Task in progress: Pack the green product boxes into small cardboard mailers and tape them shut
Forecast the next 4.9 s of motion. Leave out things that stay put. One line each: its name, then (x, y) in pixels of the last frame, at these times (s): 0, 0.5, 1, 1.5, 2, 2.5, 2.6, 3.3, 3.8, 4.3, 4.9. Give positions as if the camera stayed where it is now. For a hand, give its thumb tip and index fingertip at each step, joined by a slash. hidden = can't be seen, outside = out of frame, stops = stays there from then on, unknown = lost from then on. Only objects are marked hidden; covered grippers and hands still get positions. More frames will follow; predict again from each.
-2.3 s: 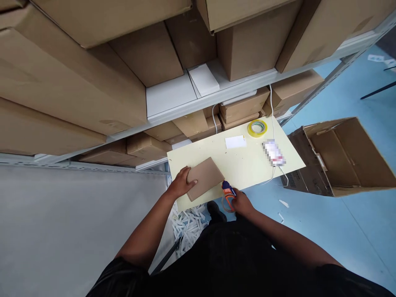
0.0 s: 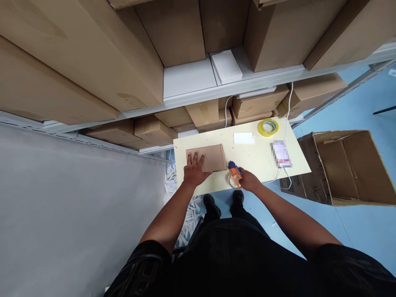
small brown cardboard mailer: (207, 158) (211, 161) (200, 147) (202, 151) (207, 157) (214, 161) (213, 162) (210, 165) (210, 167) stops
orange and blue tape dispenser: (235, 174) (232, 163) (232, 205) (233, 183) (238, 181) (223, 192) (227, 195) (249, 165) (235, 131) (192, 74) (192, 70)
left hand: (212, 172)/(203, 154) (216, 183)/(211, 164) (212, 164)/(201, 148) (216, 165)/(203, 151) (211, 169)/(206, 156) (209, 170)/(203, 155) (206, 171)/(200, 153) (208, 176)/(195, 164) (194, 180)/(189, 172) (186, 196)/(188, 189) (187, 163)/(189, 167)
right hand: (241, 181)/(237, 171) (236, 170)/(235, 162) (238, 208)/(234, 197) (240, 180)/(237, 177) (245, 179)/(241, 178) (230, 190)/(226, 189) (236, 192)/(231, 191) (256, 169)/(253, 168) (244, 134)/(240, 131) (197, 68)/(203, 72) (223, 155)/(224, 161)

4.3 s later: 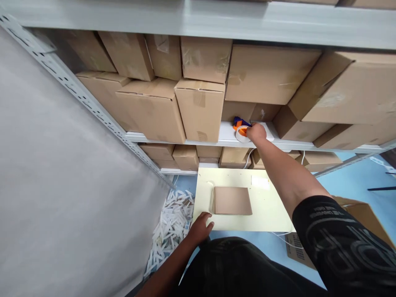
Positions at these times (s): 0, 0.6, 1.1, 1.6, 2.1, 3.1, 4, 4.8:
small brown cardboard mailer: (232, 200) (231, 201) (238, 195) (236, 199) stops
left hand: (212, 223)/(213, 216) (216, 190)/(215, 195) (227, 192)/(224, 191) (226, 201)/(221, 201) (233, 187)/(233, 189) (255, 179)/(257, 181) (255, 180)/(255, 181) (257, 179)/(258, 179)
right hand: (249, 128)/(251, 130) (249, 190)/(248, 197) (257, 194)/(255, 196) (254, 203)/(254, 200) (263, 204)/(259, 206) (277, 208)/(275, 213) (274, 209)/(271, 213) (264, 186)/(260, 176)

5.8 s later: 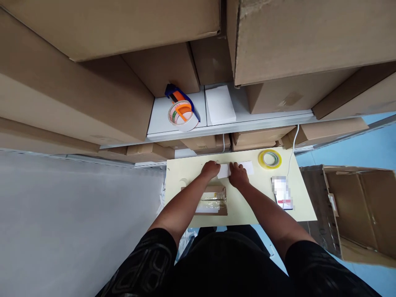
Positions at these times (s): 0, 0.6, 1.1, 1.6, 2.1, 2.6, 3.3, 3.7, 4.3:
white shipping label: (223, 171) (205, 170) (219, 191) (200, 208) (209, 212) (214, 214) (214, 214) (215, 212) (203, 214)
left hand: (218, 167)/(218, 171) (198, 174)/(197, 179) (140, 245)/(151, 236) outside/(127, 290) outside/(139, 291) outside/(148, 290) (150, 285)/(149, 285) (152, 277)/(154, 275) (151, 260)/(152, 262)
right hand: (232, 175)/(230, 162) (224, 184)/(226, 164) (177, 233)/(184, 225) (137, 277)/(152, 261) (153, 279)/(165, 262) (162, 281)/(172, 266) (165, 274)/(173, 260) (167, 268)/(175, 254) (177, 247)/(191, 227)

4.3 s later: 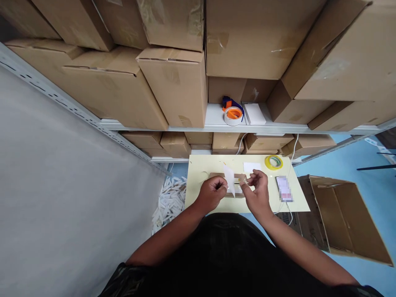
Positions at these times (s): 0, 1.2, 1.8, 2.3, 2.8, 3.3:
white shipping label: (238, 181) (232, 179) (226, 184) (229, 187) (226, 185) (225, 185)
white label backing paper: (229, 177) (144, 202) hidden hidden hidden hidden
left hand: (226, 187)/(225, 189) (149, 207)/(149, 205) (221, 203)/(220, 197) (222, 188)/(221, 189) (220, 182)/(218, 183) (216, 181)/(210, 175)
right hand: (240, 182)/(247, 173) (229, 177)/(229, 182) (225, 186)/(225, 190) (243, 189)/(245, 195) (240, 185)/(241, 190) (240, 183)/(245, 180)

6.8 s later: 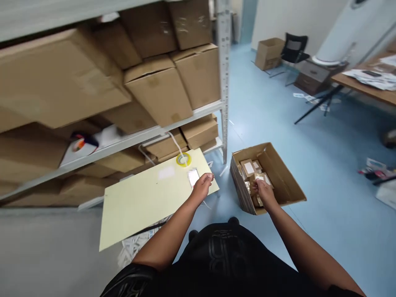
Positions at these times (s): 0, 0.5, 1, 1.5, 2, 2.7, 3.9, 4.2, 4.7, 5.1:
green product box: hidden hidden outside outside outside outside outside outside (62, 232) (75, 224)
left hand: (211, 175)/(215, 177) (120, 247)/(136, 240) outside outside outside outside outside outside (54, 264)/(58, 257) (71, 246)/(75, 227)
right hand: (256, 179)/(253, 183) (181, 207)/(184, 208) (113, 243)/(124, 240) (59, 275)/(75, 270) outside outside outside outside (50, 236)/(64, 226) (64, 237)/(73, 214)

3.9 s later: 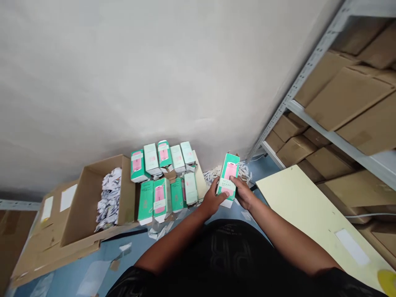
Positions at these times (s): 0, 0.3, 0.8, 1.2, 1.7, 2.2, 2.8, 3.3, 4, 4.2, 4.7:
green product box: (229, 177) (292, 179) (335, 187) (329, 186) (310, 190) (311, 191) (317, 190) (316, 198) (336, 192) stops
pink bottle: hidden hidden hidden hidden (312, 190) (312, 189) (319, 189) (326, 193) (357, 184) (365, 189) (339, 175)
left hand: (229, 192)/(222, 176) (288, 198)/(279, 180) (323, 200)/(312, 190) (314, 191)/(316, 180) (302, 187)/(303, 185) (313, 189)/(319, 180) (315, 185)/(316, 186) (324, 198)/(327, 195) (359, 163)/(358, 160) (364, 163)/(354, 160) (348, 175)/(350, 171)
right hand: (230, 177)/(228, 175) (294, 177)/(284, 178) (341, 186)/(333, 183) (328, 188)/(340, 183) (308, 190)/(319, 185) (304, 196)/(316, 190) (319, 199)/(327, 191) (311, 201)/(326, 192) (386, 208)/(361, 196) (385, 203)/(355, 191) (348, 188)/(329, 181)

